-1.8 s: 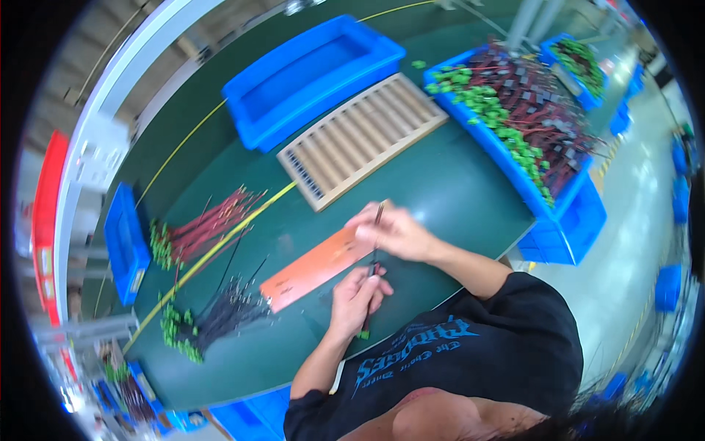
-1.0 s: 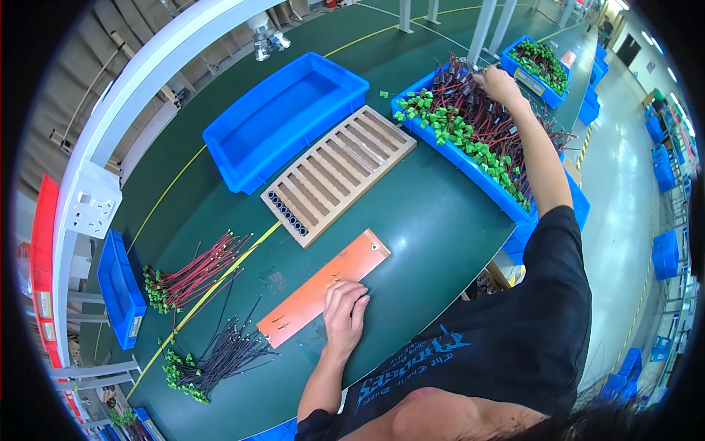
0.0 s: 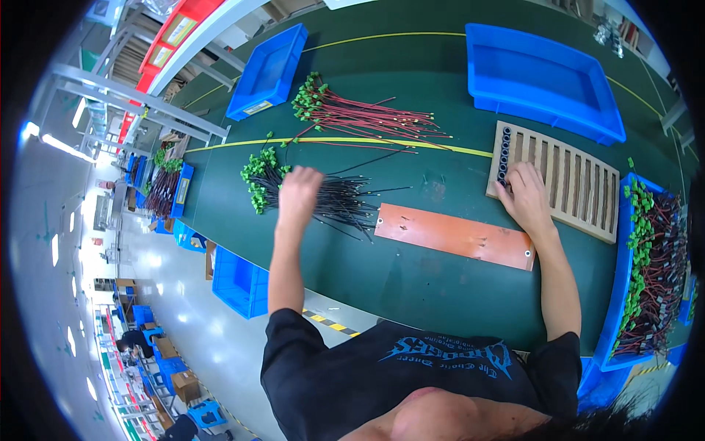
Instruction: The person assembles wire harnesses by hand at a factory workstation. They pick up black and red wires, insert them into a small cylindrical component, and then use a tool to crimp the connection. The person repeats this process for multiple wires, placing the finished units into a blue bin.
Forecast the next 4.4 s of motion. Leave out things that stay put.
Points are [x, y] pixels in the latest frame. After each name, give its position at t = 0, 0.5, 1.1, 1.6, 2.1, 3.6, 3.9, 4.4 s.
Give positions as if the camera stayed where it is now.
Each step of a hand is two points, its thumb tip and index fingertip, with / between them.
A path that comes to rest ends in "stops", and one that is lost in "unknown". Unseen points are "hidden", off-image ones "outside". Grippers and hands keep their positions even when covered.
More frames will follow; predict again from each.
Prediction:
black cylindrical ferrite core: [503, 182] [522, 175] [523, 170] [525, 170] [531, 234] [515, 231] [515, 230] [500, 239]
red and black wire pair with green connectors: hidden hidden hidden [243, 144] [454, 222] [433, 234] stops
left hand: [319, 189]/[327, 181] [331, 183]/[337, 177] [312, 129]/[318, 122] [227, 128]/[230, 123] [454, 226]/[455, 223] [461, 235]/[460, 231] stops
right hand: [500, 183]/[511, 179] [515, 171]/[523, 169] [512, 169]/[518, 166] [520, 167]/[524, 160] [526, 233]/[530, 210] [522, 233]/[515, 219] [523, 232]/[515, 217] [504, 241]/[504, 217]

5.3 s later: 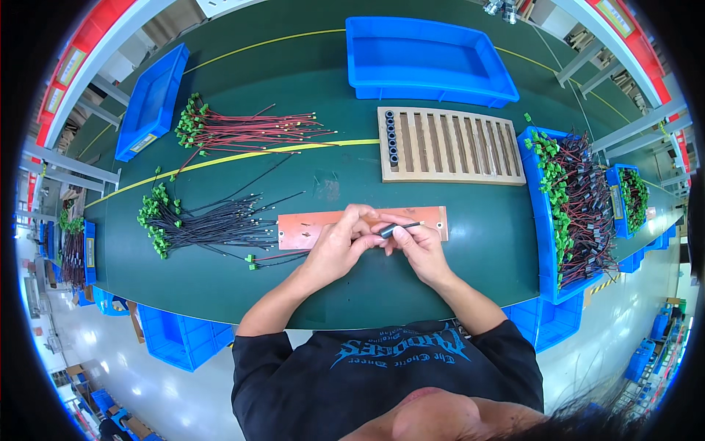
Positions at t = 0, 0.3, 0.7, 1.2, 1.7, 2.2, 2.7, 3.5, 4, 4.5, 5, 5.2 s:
black cylindrical ferrite core: [389, 230] [448, 199] [365, 234] [363, 229] [361, 231] [359, 231] [359, 230] [358, 233] [350, 232] [350, 232] [364, 224] [370, 221]
red and black wire pair with green connectors: [344, 239] [372, 223] [390, 231] [374, 229] [380, 231] [385, 230] [385, 229] [386, 230] [360, 221] [340, 213] [338, 232] [352, 223]
left hand: [377, 236]/[377, 225] [343, 239]/[342, 238] [329, 258]/[331, 239] [284, 238]/[289, 224] [290, 235]/[288, 220] [298, 231]/[299, 219] [295, 252]/[293, 237] [300, 240]/[302, 228] [315, 250]/[327, 237] [282, 202]/[285, 177] [344, 208]/[345, 193] [341, 206]/[344, 196]
right hand: [400, 227]/[385, 213] [453, 198]/[440, 185] [371, 233]/[352, 226] [372, 226]/[355, 218] [369, 229]/[354, 220] [368, 230]/[352, 221] [369, 227]/[353, 219] [365, 230]/[352, 224] [346, 226]/[346, 220] [346, 223]/[348, 227] [354, 241]/[349, 231] [367, 232]/[365, 220]

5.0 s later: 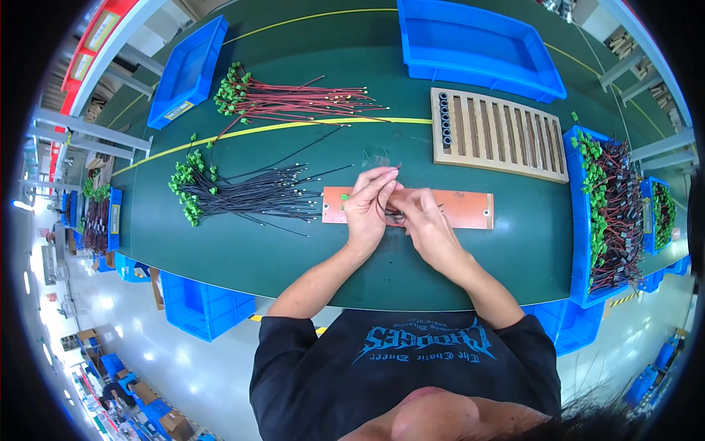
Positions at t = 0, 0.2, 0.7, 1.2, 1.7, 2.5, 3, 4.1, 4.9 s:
black cylindrical ferrite core: [411, 204] [417, 201] [432, 194] [429, 194] [431, 195] [427, 198] [427, 200] [421, 210] [415, 206]
red and black wire pair with green connectors: [386, 209] [399, 202] [417, 185] [416, 187] [417, 211] [414, 207] [415, 212] [423, 220] [411, 210]
left hand: [393, 185]/[396, 170] [390, 183]/[394, 173] [398, 187]/[397, 179] [401, 188]/[400, 183] [404, 211]/[405, 212] [403, 209]/[405, 207] [405, 214]/[406, 216] [408, 217]/[413, 217] [407, 215]/[400, 216]
right hand: [400, 220]/[396, 209] [415, 212]/[413, 199] [434, 192]/[434, 187] [433, 193]/[433, 188] [436, 196]/[437, 191] [434, 195]/[437, 192] [434, 198]/[436, 193] [429, 208]/[433, 198] [430, 205]/[425, 195]

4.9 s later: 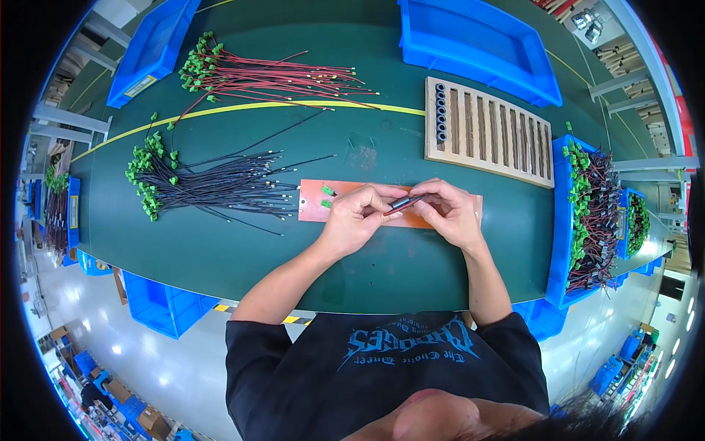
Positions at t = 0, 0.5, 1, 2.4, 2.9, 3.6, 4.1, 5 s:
left hand: [392, 212]/[385, 213] [394, 216]/[385, 216] [393, 218]/[391, 221] [393, 224]/[394, 216] [389, 223]/[391, 216] [382, 205]/[383, 197] [392, 221]/[402, 208] [396, 214]/[397, 202]
right hand: [417, 203]/[413, 192] [420, 210]/[419, 202] [417, 204]/[422, 200] [430, 208]/[429, 186] [416, 204]/[412, 200] [414, 205]/[414, 207] [429, 196]/[425, 194] [439, 205]/[436, 204]

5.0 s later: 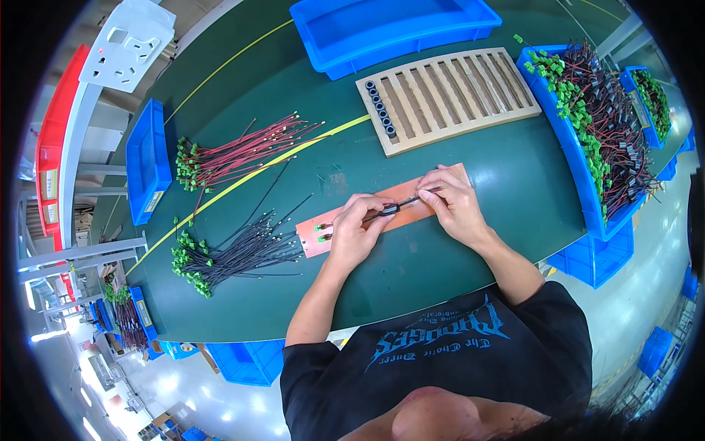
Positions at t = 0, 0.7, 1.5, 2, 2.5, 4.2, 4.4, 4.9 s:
red and black wire pair with green connectors: [386, 209] [389, 206] [389, 204] [386, 212] [387, 214] [398, 203] stops
left hand: [390, 217]/[383, 208] [403, 205]/[402, 203] [397, 202]/[399, 204] [353, 202]/[355, 196] [367, 227]/[360, 208] [415, 195]/[411, 186] [425, 188]/[425, 188] [422, 191]/[422, 194]
right hand: [424, 192]/[422, 191] [430, 173]/[415, 175] [426, 180]/[417, 185] [425, 188]/[422, 184] [428, 191]/[429, 186] [438, 182]/[438, 180] stops

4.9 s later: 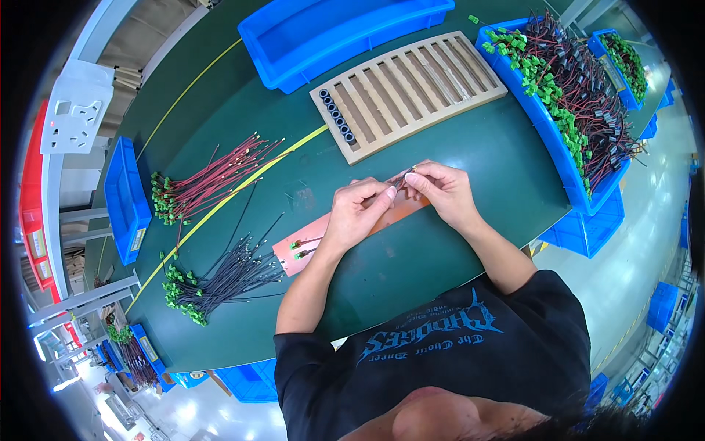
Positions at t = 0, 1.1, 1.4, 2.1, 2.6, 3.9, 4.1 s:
red and black wire pair with green connectors: [368, 206] [365, 210] [365, 218] stops
left hand: [391, 194]/[392, 196] [395, 196]/[396, 193] [407, 191]/[399, 197] [391, 194]/[386, 181] [363, 225]/[358, 211] [377, 217]/[373, 210] [374, 224]/[368, 211]
right hand: [409, 178]/[402, 178] [407, 181]/[405, 188] [407, 181]/[416, 187] [407, 179]/[420, 187] [407, 182]/[422, 186] [412, 182]/[414, 188] [407, 182]/[405, 181]

